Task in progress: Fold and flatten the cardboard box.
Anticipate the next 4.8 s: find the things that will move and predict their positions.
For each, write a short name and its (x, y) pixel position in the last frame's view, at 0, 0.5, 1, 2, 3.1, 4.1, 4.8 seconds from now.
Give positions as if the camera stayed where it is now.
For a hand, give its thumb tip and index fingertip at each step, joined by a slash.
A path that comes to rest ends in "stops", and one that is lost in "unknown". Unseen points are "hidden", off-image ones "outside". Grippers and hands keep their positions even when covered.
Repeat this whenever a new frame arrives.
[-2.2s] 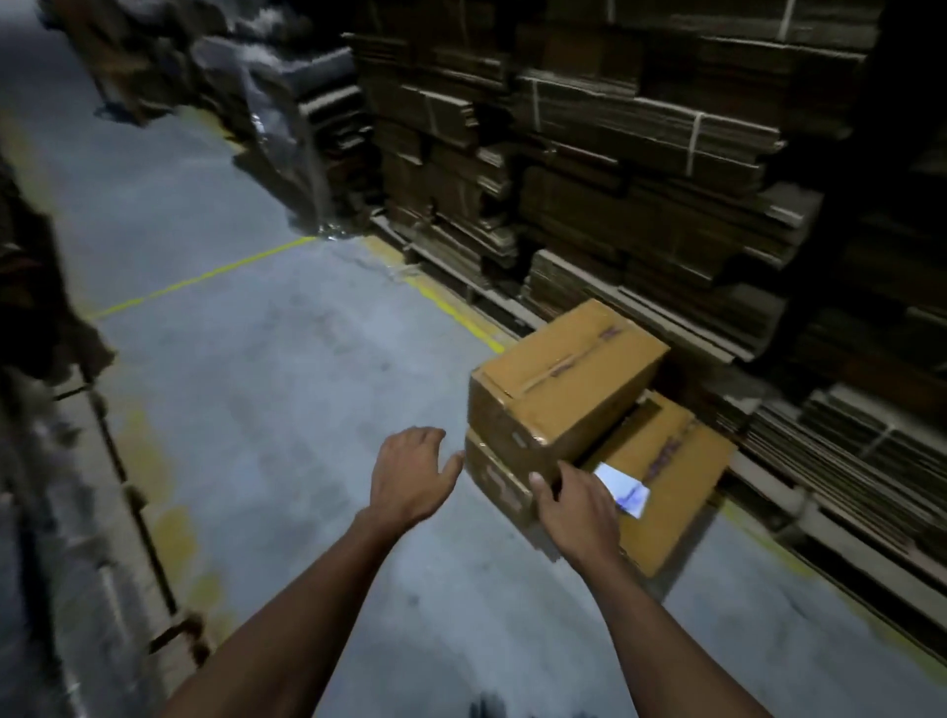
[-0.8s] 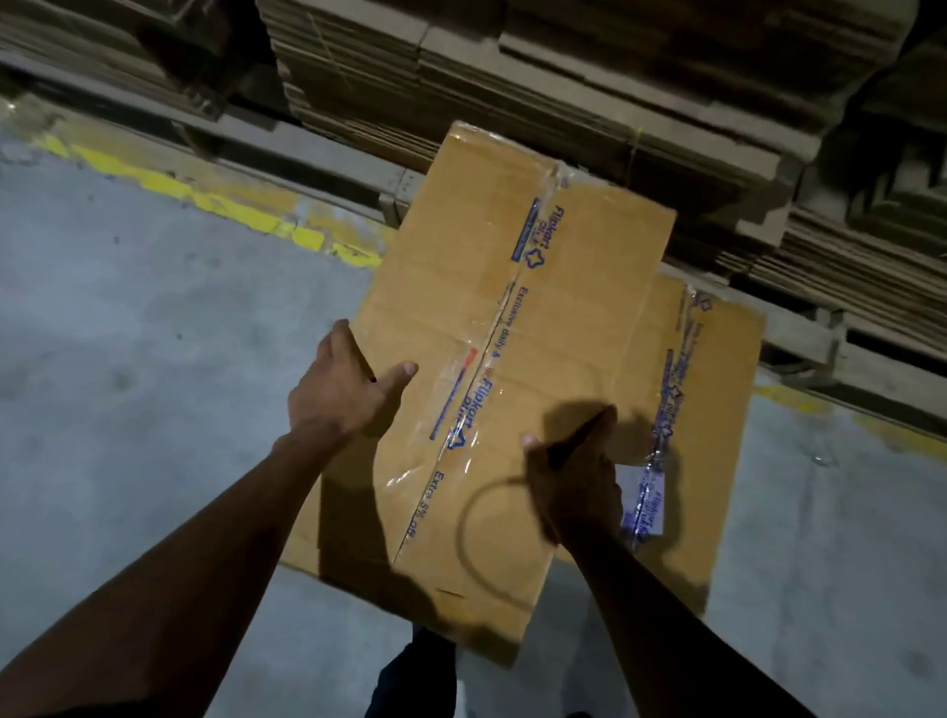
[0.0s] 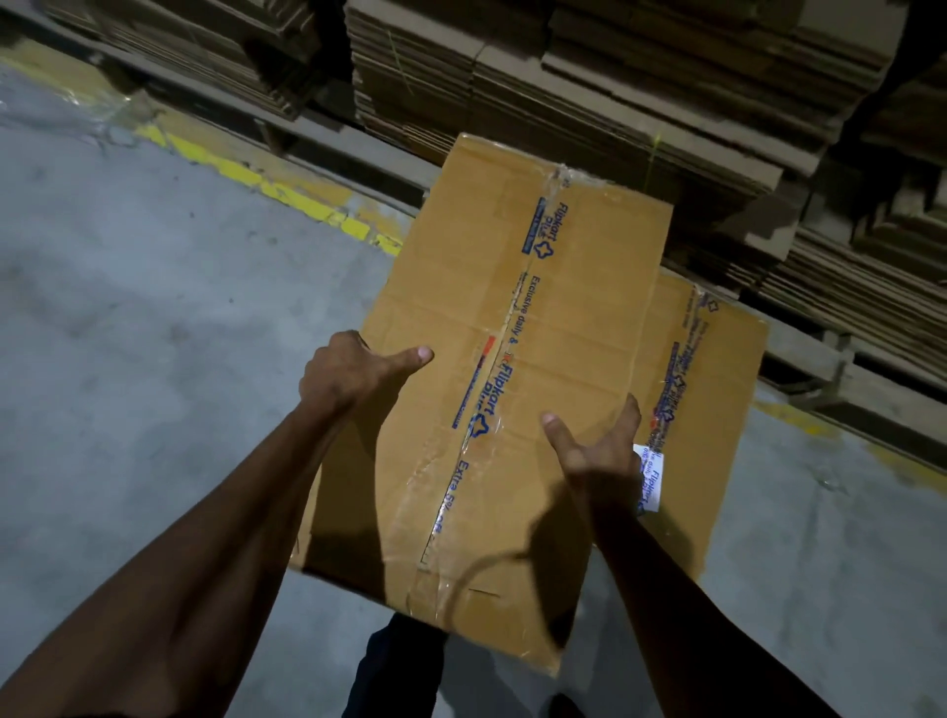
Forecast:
brown boAt cardboard box: (496, 385) (449, 613) outside outside outside outside outside
left hand: (427, 347)/(370, 368) (348, 681)/outside outside outside outside outside outside
right hand: (547, 414)/(632, 398) (553, 663)/(627, 555) outside outside outside outside outside

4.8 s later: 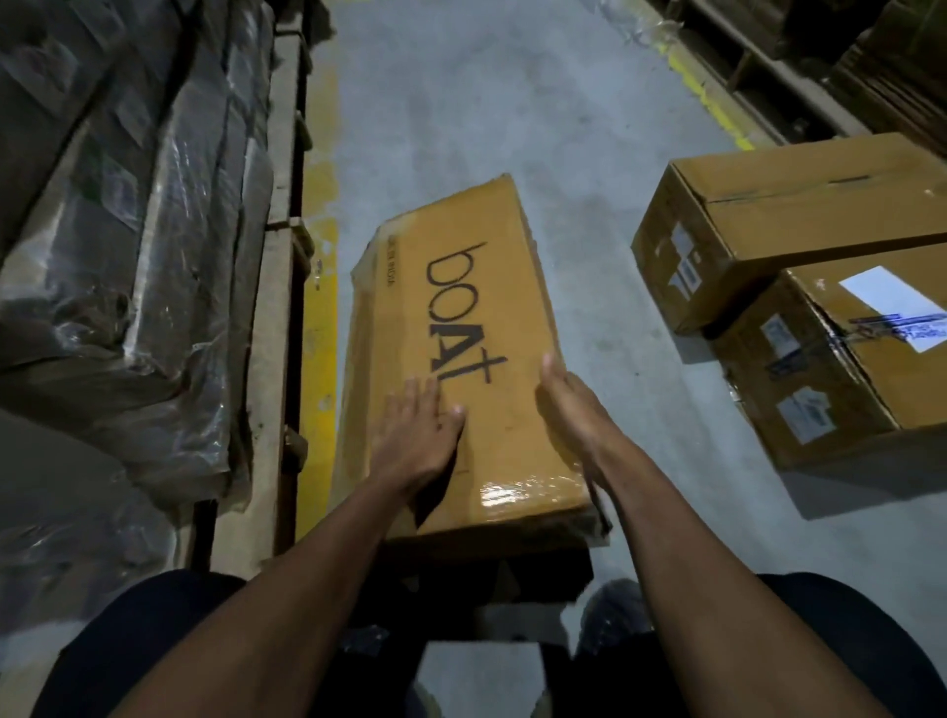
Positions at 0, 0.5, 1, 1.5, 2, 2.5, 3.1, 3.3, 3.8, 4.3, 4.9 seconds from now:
brown boAt cardboard box: (459, 363) (531, 382) (531, 372) (463, 334) (439, 379) (482, 396) (485, 391) (466, 411) (457, 404) (457, 409) (470, 408)
left hand: (461, 400)/(431, 370) (485, 458)/(488, 459) (488, 457)/(500, 464) (435, 386)/(424, 363) (470, 429)/(452, 417) (416, 486)/(375, 455) (378, 454)/(375, 449) (363, 484)/(356, 491) (379, 442)/(357, 378) (377, 443)/(355, 379) (380, 436)/(355, 377)
right hand: (535, 349)/(544, 373) (594, 413)/(632, 403) (597, 405)/(627, 411) (533, 379)/(539, 391) (491, 360)/(519, 371) (564, 415)/(591, 401) (546, 431)/(583, 423) (528, 454)/(572, 438) (447, 420)/(457, 366) (519, 386)/(521, 319) (587, 385)/(614, 396)

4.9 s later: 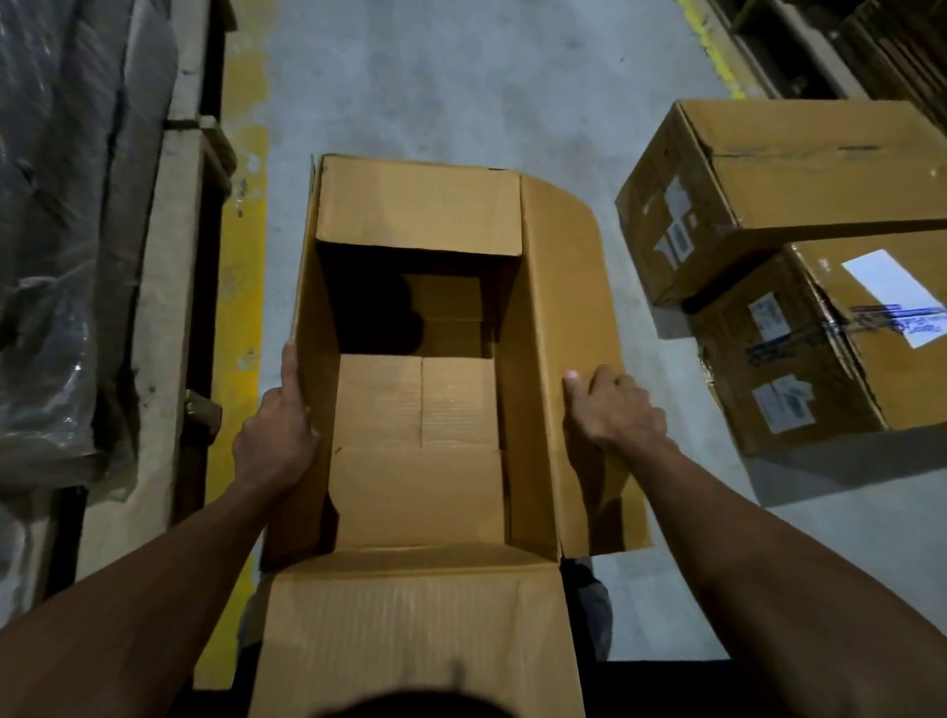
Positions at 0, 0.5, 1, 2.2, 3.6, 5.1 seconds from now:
brown boAt cardboard box: (426, 385) (423, 394) (430, 445) (434, 372) (434, 414) (461, 342)
left hand: (310, 413)/(276, 338) (306, 421)/(278, 348) (309, 472)/(288, 400) (456, 222)/(440, 171) (307, 486)/(291, 480) (339, 347)/(305, 266)
right hand: (570, 366)/(597, 379) (537, 413)/(542, 410) (547, 458)/(560, 458) (540, 345)/(548, 341) (546, 489)/(553, 482) (652, 389)/(660, 404)

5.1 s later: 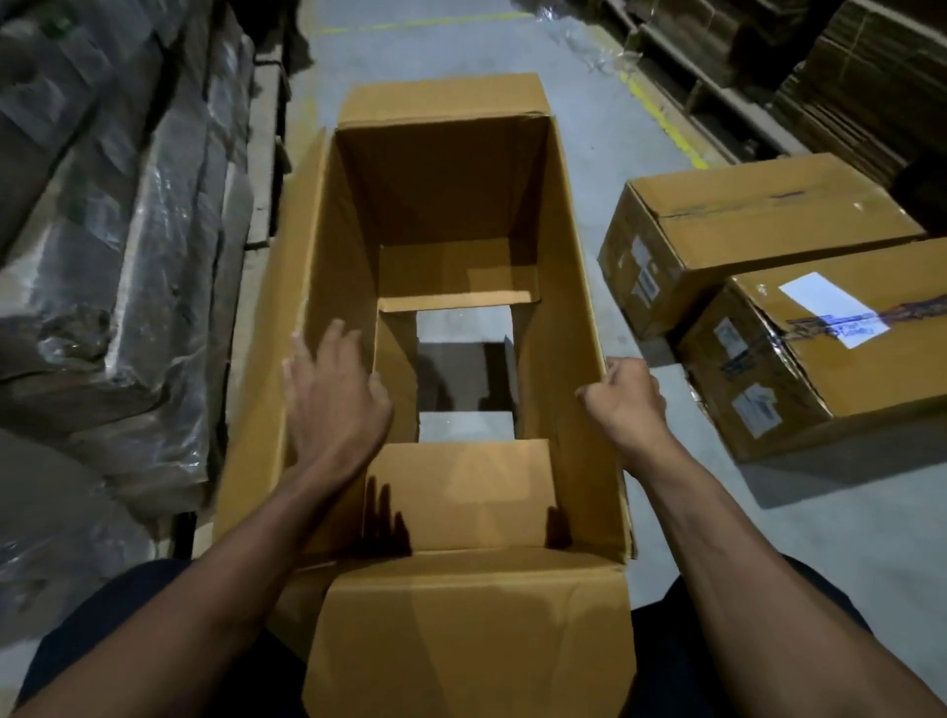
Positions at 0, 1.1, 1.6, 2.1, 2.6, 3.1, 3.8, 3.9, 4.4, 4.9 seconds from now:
brown boAt cardboard box: (451, 363) (441, 338) (454, 330) (465, 333) (467, 340) (472, 272) outside outside outside hidden
left hand: (377, 372)/(355, 326) (537, 524)/(503, 569) (491, 408)/(478, 398) (340, 330)/(291, 288) (329, 334)/(320, 324) (341, 271)/(338, 262) outside outside outside outside
right hand: (586, 385)/(587, 391) (595, 372)/(591, 369) (591, 372)/(602, 370) (593, 371)/(600, 366) (617, 385)/(607, 375) (602, 352)/(600, 332) outside outside outside unknown

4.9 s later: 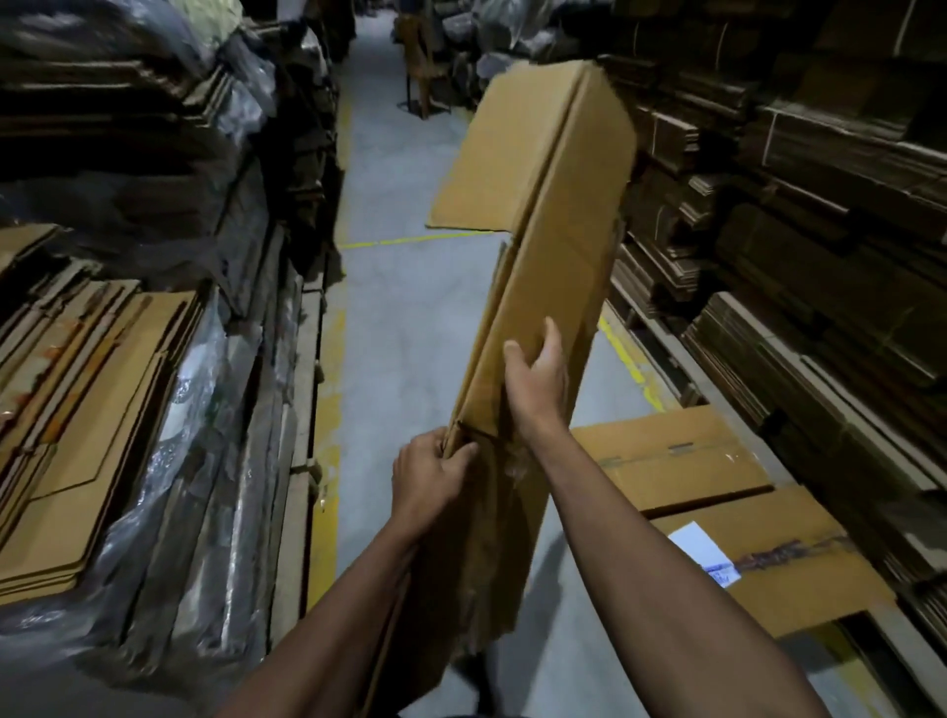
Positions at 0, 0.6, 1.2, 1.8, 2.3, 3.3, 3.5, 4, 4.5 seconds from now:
brown boAt cardboard box: (518, 340) (466, 335) (464, 344) (468, 350) (484, 409) (493, 504) (496, 483) (475, 445) (482, 515)
left hand: (474, 442)/(456, 465) (439, 323)/(435, 328) (413, 322)/(418, 325) (408, 346)/(425, 364) (410, 518)/(439, 541) (408, 594)/(397, 616) (382, 543)/(374, 560) (404, 461)/(404, 481) (422, 567)/(404, 558)
right hand: (512, 340)/(550, 315) (550, 427)/(580, 463) (526, 362)/(530, 366) (519, 354)/(530, 352) (542, 377)/(552, 366) (562, 474)/(572, 460) (565, 470)/(570, 458) (530, 452)/(544, 455) (546, 513)/(550, 509)

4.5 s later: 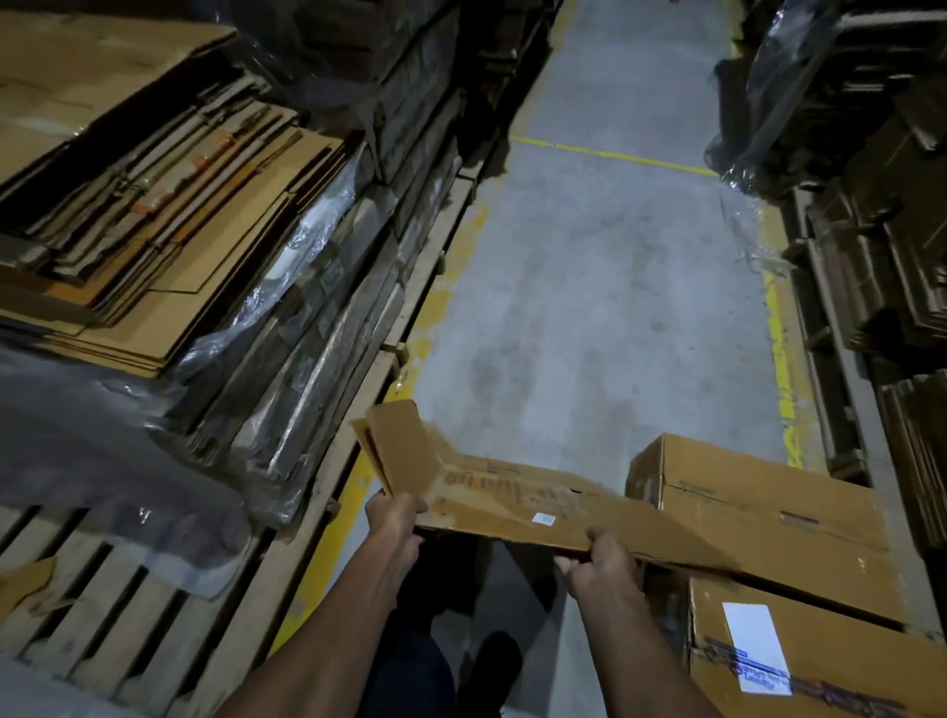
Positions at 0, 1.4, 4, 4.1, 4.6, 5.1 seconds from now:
brown boAt cardboard box: (511, 496) (109, 192) (76, 57) (64, 74) (57, 81) (3, 9)
left hand: (426, 515)/(415, 495) (16, 390)/(28, 355) outside outside outside outside
right hand: (580, 534)/(589, 528) (290, 387)/(352, 334) (295, 84)/(291, 78) (280, 92)/(282, 91) (263, 83)/(276, 83) (217, 21)/(222, 17)

